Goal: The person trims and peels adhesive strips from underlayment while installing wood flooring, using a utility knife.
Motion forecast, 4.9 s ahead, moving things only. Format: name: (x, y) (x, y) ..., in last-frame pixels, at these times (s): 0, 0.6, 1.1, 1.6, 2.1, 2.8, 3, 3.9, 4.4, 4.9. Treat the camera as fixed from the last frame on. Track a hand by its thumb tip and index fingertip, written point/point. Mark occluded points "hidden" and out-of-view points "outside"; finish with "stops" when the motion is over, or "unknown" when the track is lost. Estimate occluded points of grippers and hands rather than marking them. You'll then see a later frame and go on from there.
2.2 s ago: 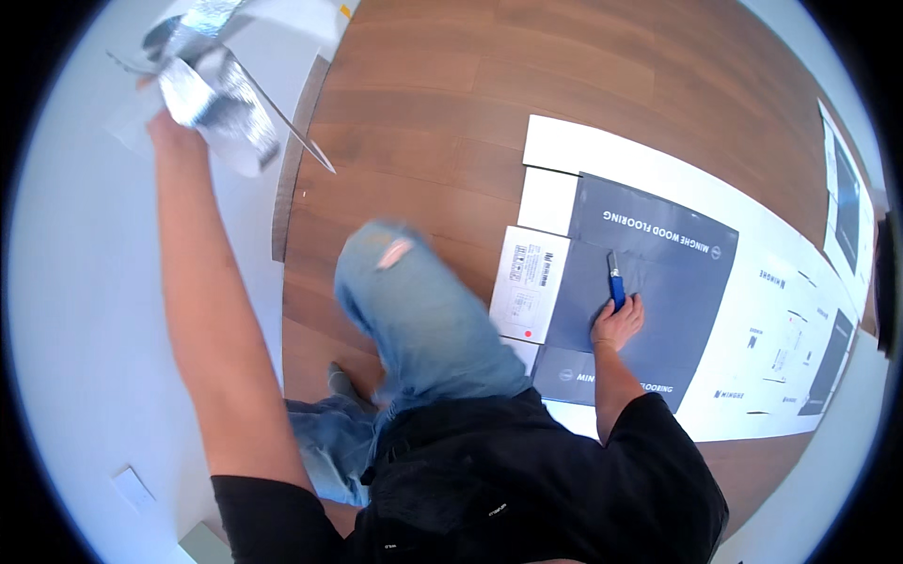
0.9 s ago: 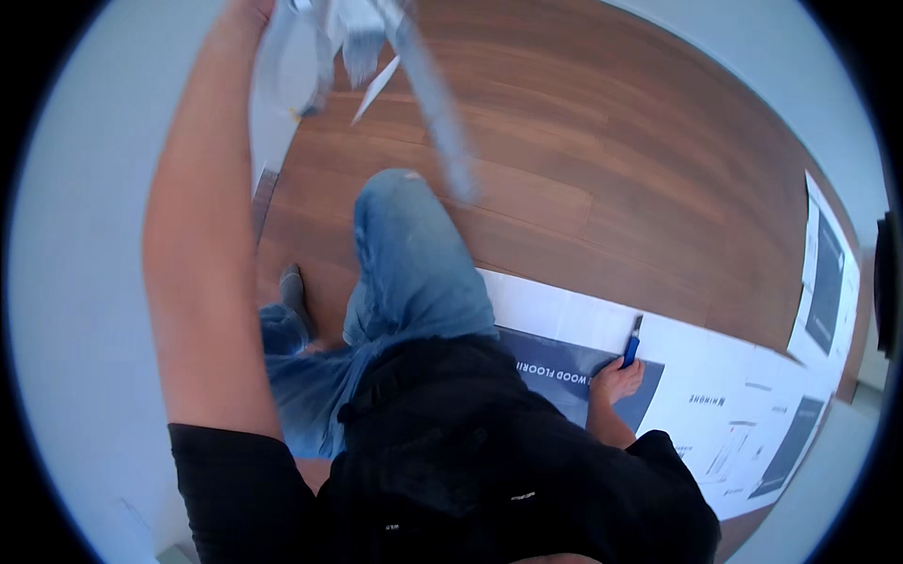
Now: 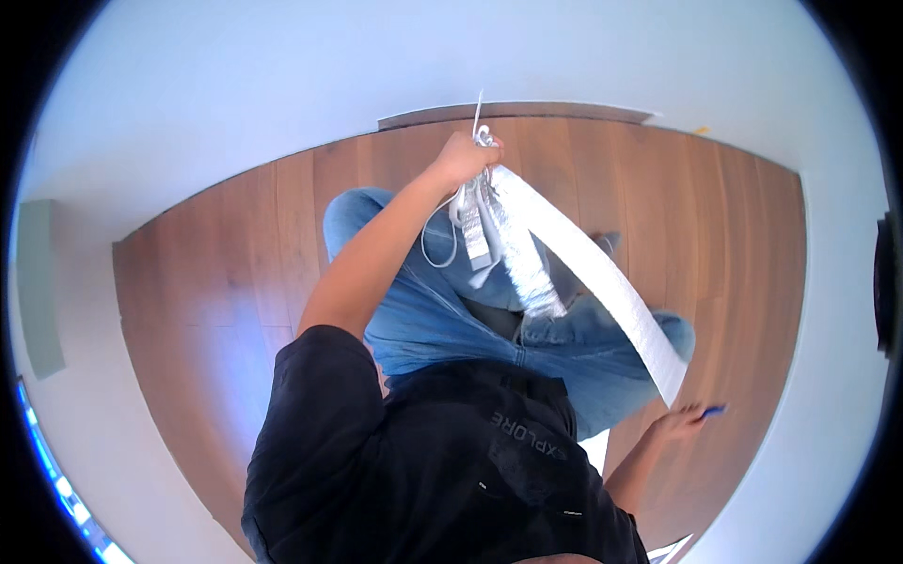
blue utility knife: (711, 412) (494, 162) (493, 149) (592, 156) (673, 172) (729, 203) (728, 243) (715, 270) stops
bundle of silver and white underlayment scraps: (487, 211) (500, 227) (502, 219) (473, 199) (458, 196) (447, 191) (458, 190) (609, 357) (418, 262) (410, 263)
wide foil-backed underlayment strip: (522, 109) (522, 109) (522, 109) (619, 117) (618, 141) (632, 150) (640, 152) (713, 293) (626, 267) (621, 151)
left hand: (501, 155)/(501, 154) (484, 184)/(479, 178) (484, 163)/(466, 150) (466, 157)/(456, 152) (456, 155)/(451, 149) (450, 151)/(444, 140) (459, 146)/(450, 137) (602, 359)/(611, 346) (420, 225)/(403, 216) (412, 217)/(405, 210)
right hand: (698, 406)/(703, 405) (514, 176)/(515, 161) (503, 167)/(508, 152) (597, 174)/(595, 159) (674, 186)/(669, 174) (726, 220)/(726, 218) (722, 255)/(727, 254) (705, 280)/(718, 279) (703, 278)/(715, 280) (679, 200)/(681, 201)

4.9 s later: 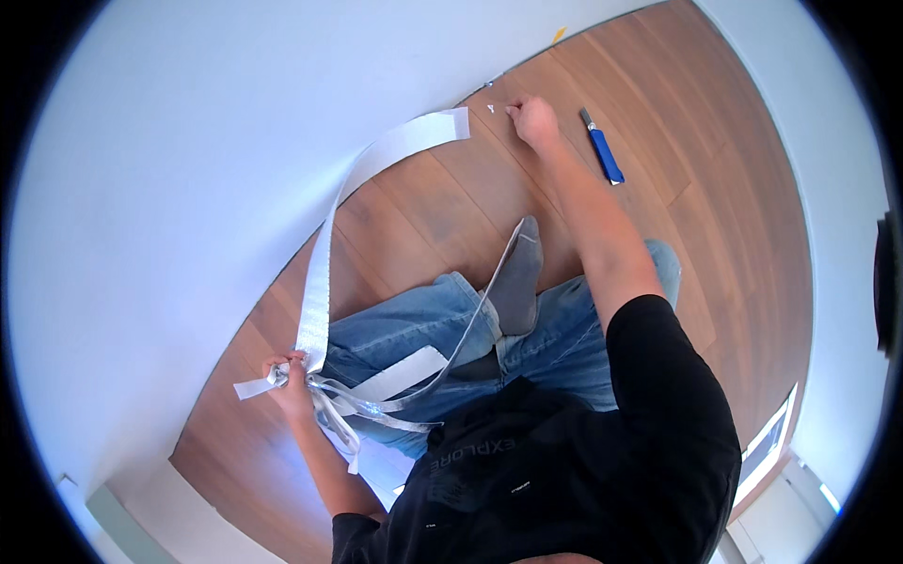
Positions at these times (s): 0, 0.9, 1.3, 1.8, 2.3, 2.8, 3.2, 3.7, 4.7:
bundle of silver and white underlayment scraps: (322, 392) (327, 384) (327, 384) (345, 379) (361, 347) (376, 334) (405, 271) (402, 288) (405, 283)
wide foil-backed underlayment strip: (343, 190) (321, 206) (320, 206) (360, 219) (387, 244) (461, 252) (498, 234) (484, 246) (480, 241)
small piece of yellow tape: (559, 35) (559, 35) (559, 35) (559, 35) (559, 35) (559, 35) (559, 35) (547, 28) (558, 68)
left hand: (294, 358)/(284, 360) (297, 350)/(287, 352) (297, 348)/(287, 349) (326, 337)/(317, 335) (338, 308)/(314, 304) (342, 286)/(335, 279) (372, 220)/(372, 228) (383, 239)/(374, 234) (384, 229)/(377, 228)
right hand: (509, 110)/(513, 108) (512, 103)/(515, 104) (515, 107)/(517, 107) (402, 204)/(403, 200) (368, 301)/(367, 303) (370, 308)/(366, 305) (475, 153)/(476, 140) (539, 37)/(545, 41) (559, 78)/(557, 81)

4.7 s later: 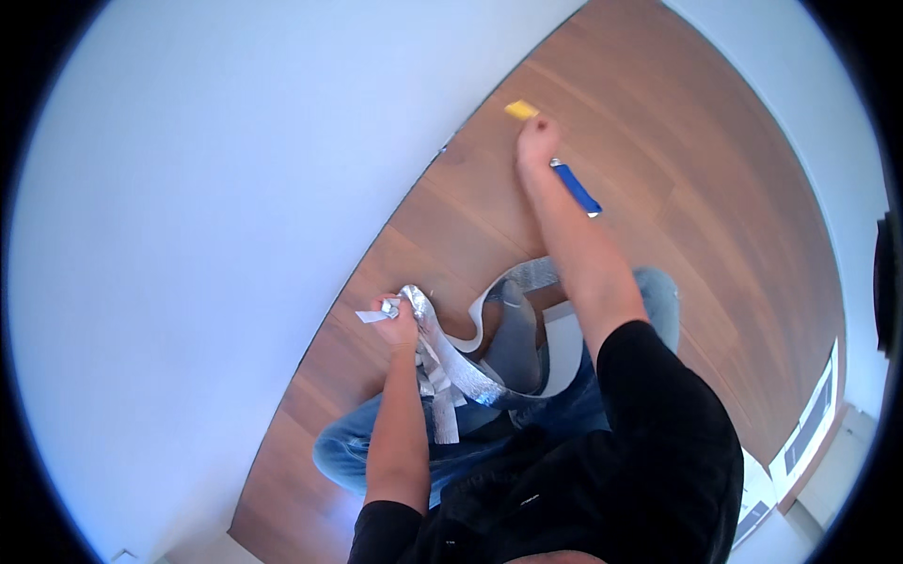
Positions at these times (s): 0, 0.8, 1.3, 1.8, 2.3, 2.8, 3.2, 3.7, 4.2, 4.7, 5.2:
bundle of silver and white underlayment scraps: (429, 343) (411, 380) (439, 376) (437, 406) (427, 406) (444, 411) (444, 412) (443, 407) (444, 404) (442, 394) (443, 395)
wide foil-backed underlayment strip: (487, 293) (485, 292) (514, 377) (505, 385) (485, 383) (496, 392) (494, 369) (492, 371) (490, 370) (498, 371) (503, 364)
small piece of yellow tape: (521, 110) (417, 356) (429, 338) (408, 364) (392, 386) (426, 361) (432, 329) (438, 294) (438, 295) (447, 310) (436, 290)
left hand: (400, 299)/(394, 299) (388, 339)/(388, 330) (419, 342)/(406, 321) (418, 374)/(419, 379) (398, 376)/(394, 368) (427, 379)/(421, 360) (427, 377)/(419, 357) (426, 371)/(417, 353) (425, 370)/(416, 351) (419, 361)/(412, 344) (421, 360)/(417, 346)
right hand: (525, 119)/(524, 121) (418, 346)/(417, 337) (436, 326)/(443, 317) (449, 351)/(449, 343) (416, 324)/(417, 317) (434, 338)/(431, 337) (452, 287)/(450, 282) (451, 286)/(447, 277) (446, 286)/(450, 281) (451, 296)/(451, 298) (445, 279)/(454, 275)

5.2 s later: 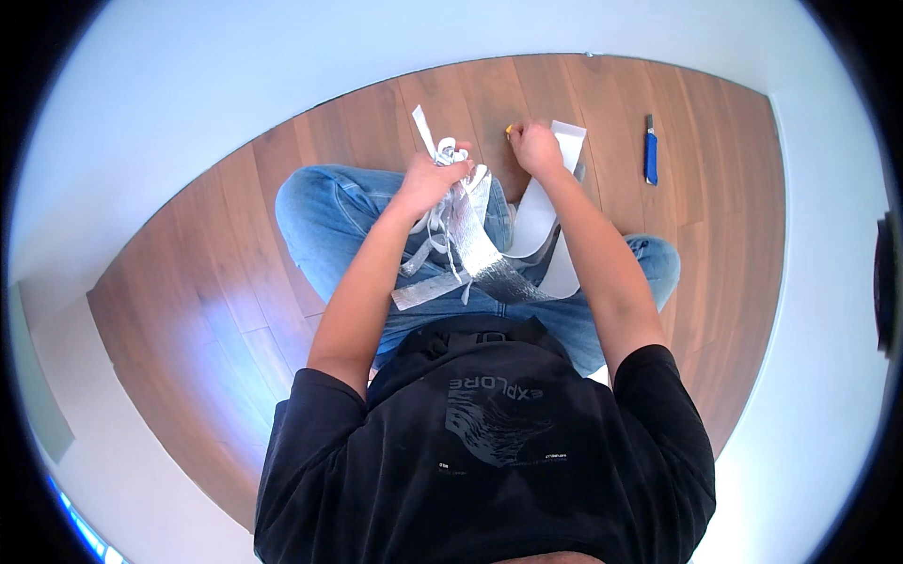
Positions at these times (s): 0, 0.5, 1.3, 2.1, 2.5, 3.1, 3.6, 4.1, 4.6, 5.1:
bundle of silver and white underlayment scraps: (456, 211) (454, 212) (457, 219) (455, 220) (448, 223) (447, 227) (431, 220) (529, 245) (497, 262) (426, 252)
wide foil-backed underlayment strip: (533, 219) (530, 216) (528, 224) (532, 231) (527, 225) (546, 215) (555, 206) hidden hidden hidden
left hand: (468, 164)/(468, 153) (466, 168)/(465, 155) (467, 177)/(466, 164) (461, 177)/(463, 174) (454, 172)/(454, 172) (454, 175)/(458, 170) (422, 161)/(422, 161) (543, 249)/(537, 204) (515, 250)/(510, 233) (426, 213)/(422, 195)
right hand: (515, 131)/(519, 136) (517, 129)/(517, 130) (511, 145)/(510, 142) (479, 174)/(478, 167) (504, 146)/(507, 141) (473, 177)/(474, 172) (507, 245)/(511, 178) (584, 188)/(578, 171) (539, 260)/(526, 214) (644, 180)/(643, 179)

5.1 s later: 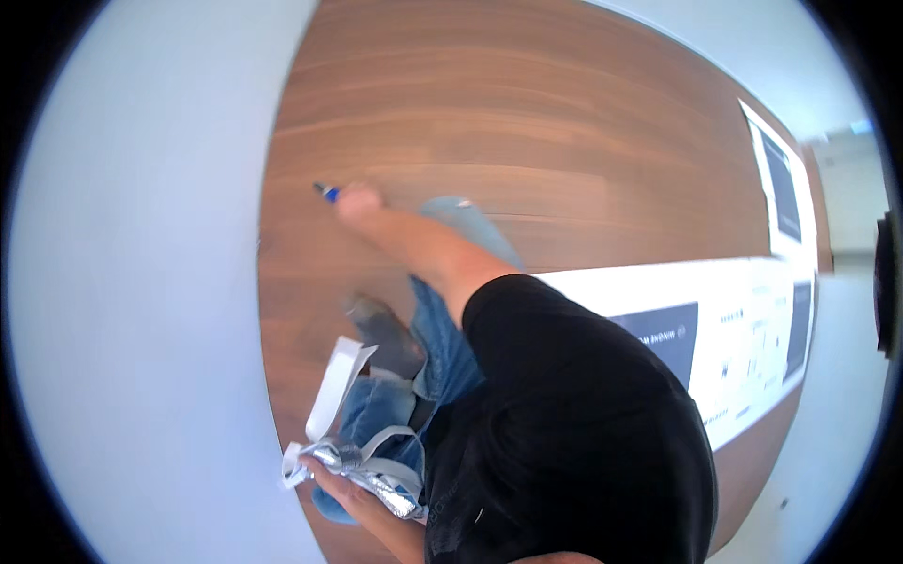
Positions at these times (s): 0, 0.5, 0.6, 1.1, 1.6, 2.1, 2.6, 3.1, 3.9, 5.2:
blue utility knife: (332, 195) (595, 148) (645, 190) (665, 221) (651, 243) (648, 256) (653, 209) (432, 59) (353, 105) (451, 81)
bundle of silver and white underlayment scraps: (339, 454) (269, 363) (250, 336) (337, 92) (331, 32) (225, 25) (324, 104) (338, 119) (357, 129) (343, 138)
narrow white underlayment strip: hidden hidden hidden hidden hidden hidden (428, 89) (428, 89) (428, 89) (395, 116)
left hand: (303, 461)/(309, 442) (297, 295)/(300, 285) (298, 258)/(304, 249) (320, 85)/(339, 80) (308, 9)/(326, 10) (221, 5)/(227, 13) (322, 95)/(321, 101) (334, 104)/(323, 105) (347, 113)/(327, 109) (319, 113)/(305, 118)
right hand: (348, 204)/(352, 199) (585, 161)/(592, 160) (635, 201)/(642, 202) (662, 234)/(673, 232) (648, 255)/(659, 251) (646, 266)/(657, 263) (643, 215)/(653, 220) (446, 68)/(442, 57) (364, 113)/(356, 100) (464, 86)/(463, 75)

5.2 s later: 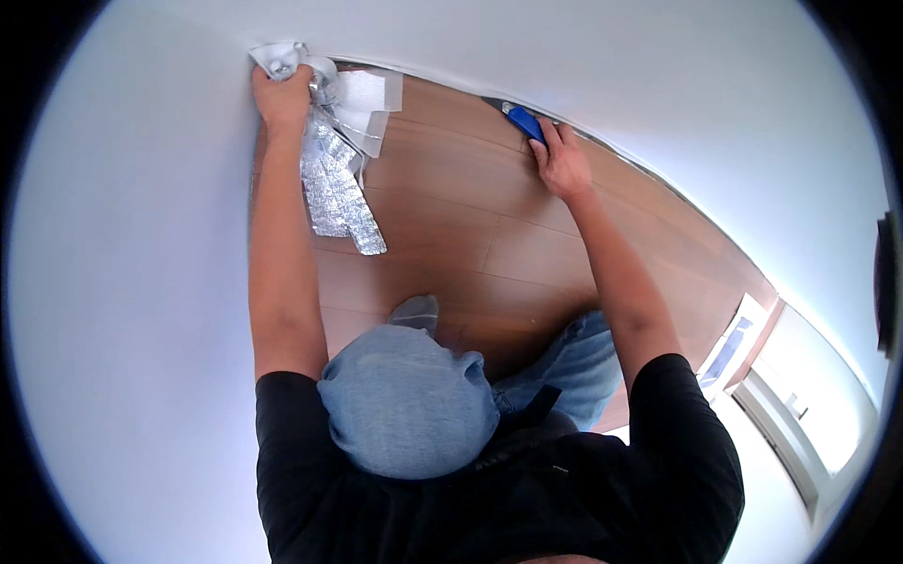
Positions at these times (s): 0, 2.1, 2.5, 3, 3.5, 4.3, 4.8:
blue utility knife: (523, 121) (579, 160) (614, 179) (680, 176) (707, 173) (672, 322) (674, 327)
bundle of silver and white underlayment scraps: (327, 120) (465, 233) (437, 224) (504, 244) (546, 239) (687, 81) (578, 16)
narrow white underlayment strip: (423, 76) (480, 102) (499, 114) (551, 111) (578, 98) outside (557, 3)
left hand: (310, 64)/(288, 60) (481, 207)/(477, 183) (456, 194)/(444, 173) (511, 224)/(502, 202) (549, 227)/(549, 197) (684, 84)/(689, 72) (598, 12)/(587, 4)
right hand: (535, 140)/(544, 119) (586, 180)/(596, 162) (619, 199)/(628, 183) (685, 192)/(690, 178) (709, 188)/(715, 180) (663, 329)/(668, 338) (667, 332)/(673, 342)

